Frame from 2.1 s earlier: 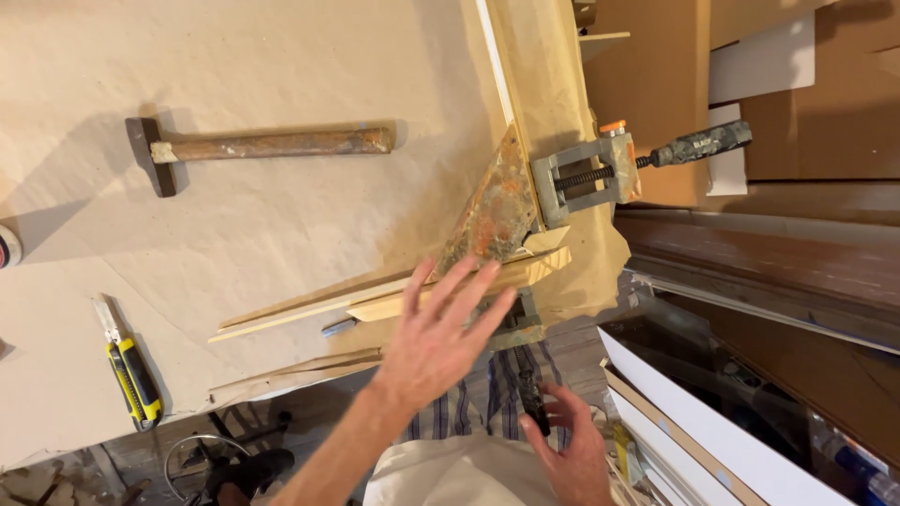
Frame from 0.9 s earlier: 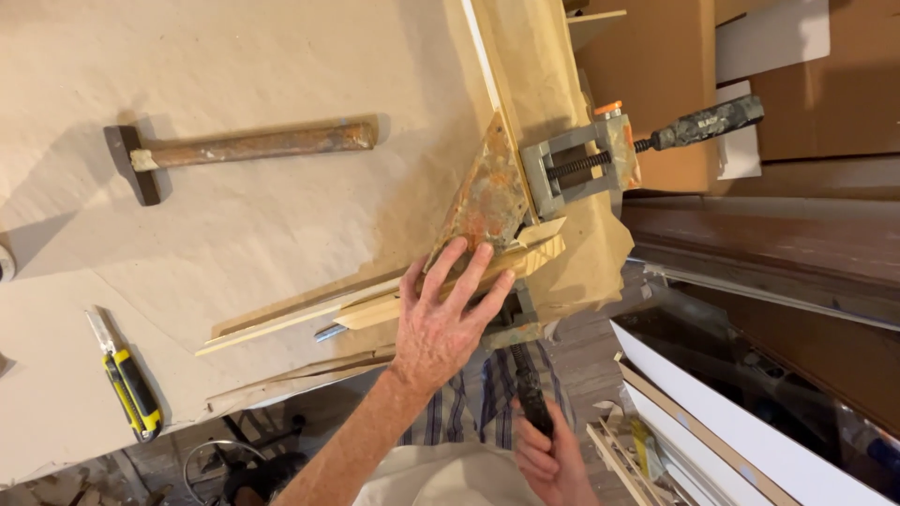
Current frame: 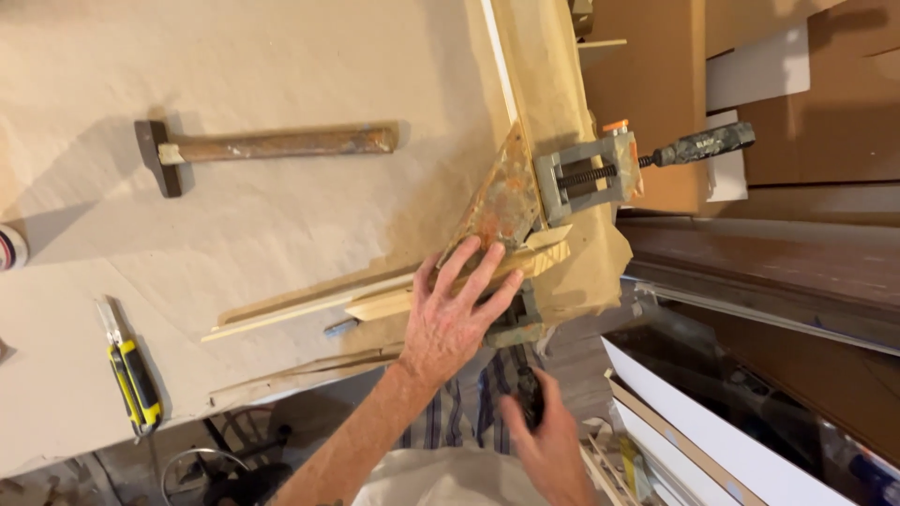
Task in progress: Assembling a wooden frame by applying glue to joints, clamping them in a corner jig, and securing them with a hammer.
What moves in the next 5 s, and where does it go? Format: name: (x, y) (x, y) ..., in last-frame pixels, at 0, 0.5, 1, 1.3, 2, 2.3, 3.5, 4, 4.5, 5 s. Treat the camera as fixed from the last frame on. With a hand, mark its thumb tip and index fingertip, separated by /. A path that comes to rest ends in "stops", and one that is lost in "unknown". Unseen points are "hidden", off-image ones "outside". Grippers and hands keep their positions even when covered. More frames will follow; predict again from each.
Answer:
black clamp screw handle: (706, 143) (706, 143) (706, 143) (706, 143) (706, 143) (706, 143) (693, 148) (693, 156) stops
long white-edged frame strip: (503, 73) (503, 73) (503, 73) (510, 53) (515, 70) (520, 69) (507, 54) stops
left hand: (480, 285)/(517, 274) (493, 287)/(517, 277) (526, 287)/(536, 251) (521, 292)/(535, 245) (533, 295)/(555, 236) (533, 293)/(555, 239) (541, 274)/(559, 229) (544, 267)/(561, 227) (540, 273)/(558, 231) (539, 274)/(558, 231)
right hand: (516, 398)/(525, 377) (507, 391)/(529, 421) (570, 176)/(574, 165) (500, 30)/(504, 1) (501, 45)/(511, 15) (502, 42)/(514, 15) (720, 158)/(706, 133) (715, 168)/(702, 141) (716, 177)/(703, 139) (704, 143)/(736, 174)

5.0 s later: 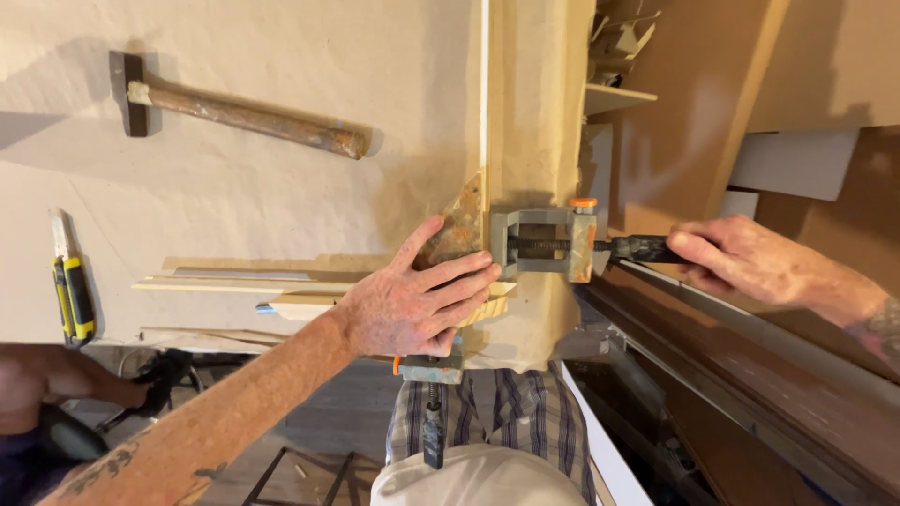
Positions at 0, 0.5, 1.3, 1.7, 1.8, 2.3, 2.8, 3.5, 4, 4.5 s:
black clamp screw handle: (433, 436) (433, 436) (433, 436) (433, 431) (439, 423) (442, 415) (438, 429) (429, 445) stops
black clamp screw handle: (654, 249) (629, 243) (625, 252) (608, 259) stops
mitered wooden spacer block: (307, 308) (307, 308) (307, 308) (307, 308) (307, 308) (307, 308) (307, 308) (449, 317) (461, 309) (444, 311)
left hand: (456, 323)/(488, 287) (449, 319)/(480, 289) (443, 326)/(472, 293) (446, 332)/(471, 292) (449, 327)/(470, 291) (446, 325)/(471, 290) (453, 327)/(476, 288) (449, 331)/(478, 290) (448, 325)/(461, 282) (446, 320)/(478, 281)
right hand: (672, 239)/(695, 278) (613, 248)/(647, 243) (599, 280)/(636, 225) (461, 397)/(420, 423) (452, 394)/(428, 429) (431, 402)/(434, 435) (452, 441)/(438, 425) (481, 294)/(488, 296) (486, 293)/(498, 281) (430, 327)/(470, 311)

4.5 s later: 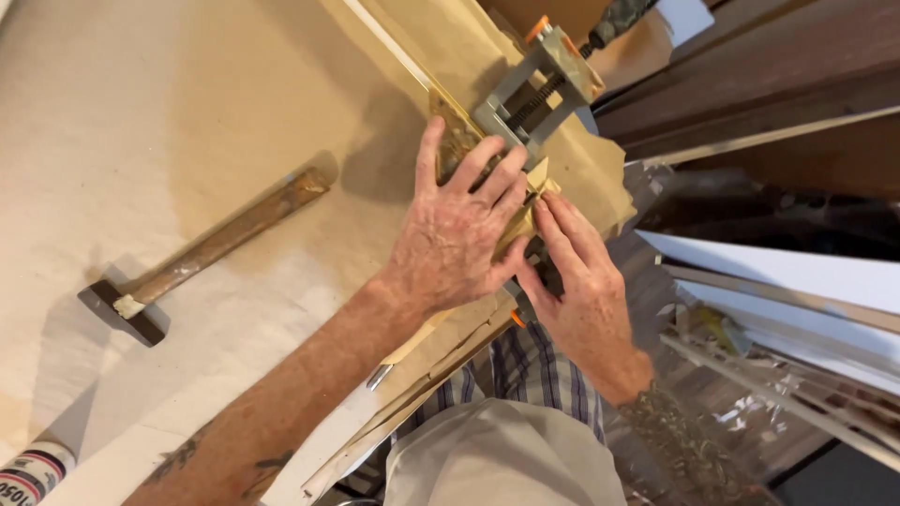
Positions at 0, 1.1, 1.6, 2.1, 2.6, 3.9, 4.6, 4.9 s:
mitered wooden spacer block: (517, 229) (519, 231) (473, 277) (482, 265) (477, 271) stops
left hand: (526, 236)/(520, 179) (526, 241)/(518, 178) (404, 320)/(393, 296) (402, 319)/(410, 312) (407, 313)/(418, 302) stops
right hand: (518, 255)/(538, 205) (514, 310)/(566, 228) (486, 283)/(530, 220) (492, 279)/(515, 238) stops

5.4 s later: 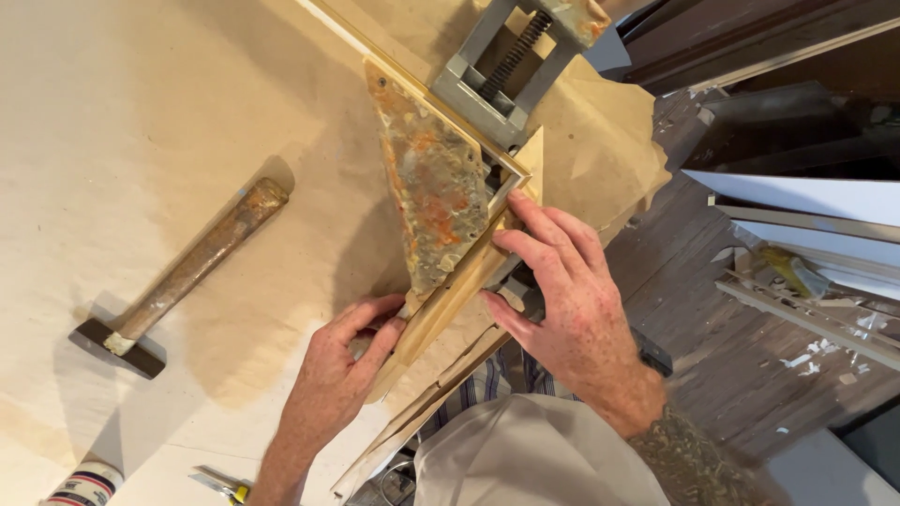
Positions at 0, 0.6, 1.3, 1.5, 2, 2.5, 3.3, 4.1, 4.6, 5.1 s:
black clamp screw handle: (650, 353) (650, 353) (650, 353) (650, 353) (650, 353) (650, 353) hidden (631, 358) (604, 347) (605, 356)
short thin frame strip: (416, 309) (382, 380) (428, 319) (403, 344) (397, 343) (387, 346) (378, 347) (328, 401) stops
mitered wooden spacer block: (465, 278) (478, 279) (456, 288) (433, 330) (431, 333) (497, 255) (496, 245) stops
left hand: (400, 324)/(411, 307) (534, 263)/(517, 178) (518, 200)/(517, 183) (510, 228)/(527, 189) (500, 256)/(532, 180) (475, 277)/(529, 178) (500, 251)/(532, 179) (492, 258)/(522, 182) (492, 243)/(521, 178) (487, 245)/(515, 181)
right hand: (484, 285)/(499, 239) (487, 287)/(506, 228) (489, 285)/(506, 233) (489, 282)/(508, 233) (494, 285)/(509, 238) (517, 277)/(500, 255) (531, 243)/(504, 241) (616, 373)/(636, 340) (624, 357)/(607, 357) (601, 377)/(606, 332)

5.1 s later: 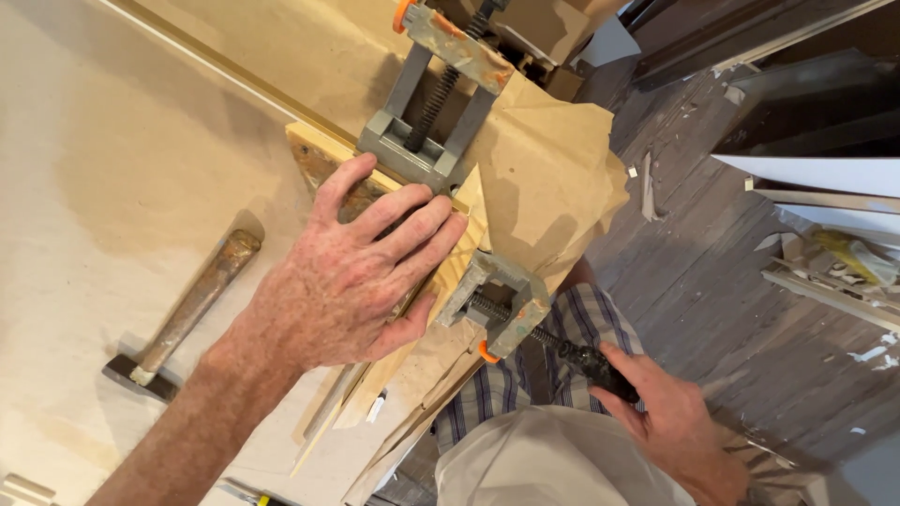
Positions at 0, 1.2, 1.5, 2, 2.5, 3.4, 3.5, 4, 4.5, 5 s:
black clamp screw handle: (602, 372) (608, 369) (593, 358) (588, 348) (585, 351) (618, 364) stops
left hand: (437, 285)/(459, 222) (499, 372)/(496, 342) (425, 214)/(332, 138) (423, 188)/(319, 115) (413, 177)/(325, 114) (416, 180)/(328, 111) (417, 178)/(329, 111) (425, 177)/(326, 111) outside outside
right hand: (597, 395)/(602, 349) (600, 384)/(585, 343) (574, 369)/(578, 342) (567, 370)/(602, 384) (569, 385)/(620, 396) (525, 246)/(532, 152) (511, 236)/(517, 159) (600, 230)/(603, 144) outside outside

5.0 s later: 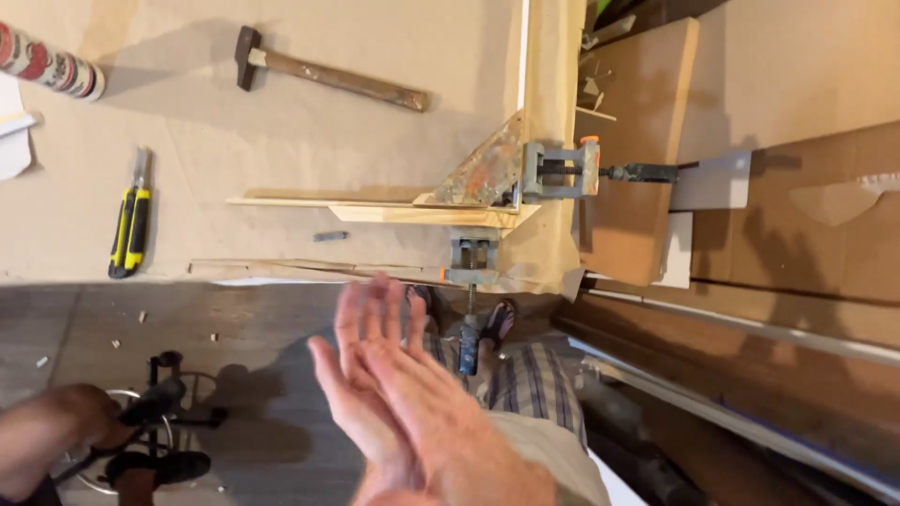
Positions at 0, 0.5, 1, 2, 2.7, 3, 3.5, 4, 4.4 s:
long white-edged frame strip: (523, 63) (523, 63) (523, 63) (523, 63) outside outside (504, 8) stops
small strip of metal brad nails: (330, 235) (330, 235) (330, 235) (334, 244) (445, 332) (471, 340) (428, 318) (380, 318) (353, 321)
left hand: (313, 342)/(354, 280) (494, 331)/(500, 347) (497, 324)/(477, 342) (344, 250)/(341, 242) (450, 348)/(454, 339) (479, 348)/(480, 345) (433, 332)/(435, 311) (402, 329)/(406, 314) (381, 326)/(385, 313)
right hand: (366, 493)/(367, 351) (615, 193)/(623, 145) (634, 189)/(641, 202) (506, 223)/(499, 208) (514, 40)/(539, 19) (521, 60)/(542, 18) (439, 321)/(411, 298) (386, 325)/(365, 320) (349, 328)/(333, 322)

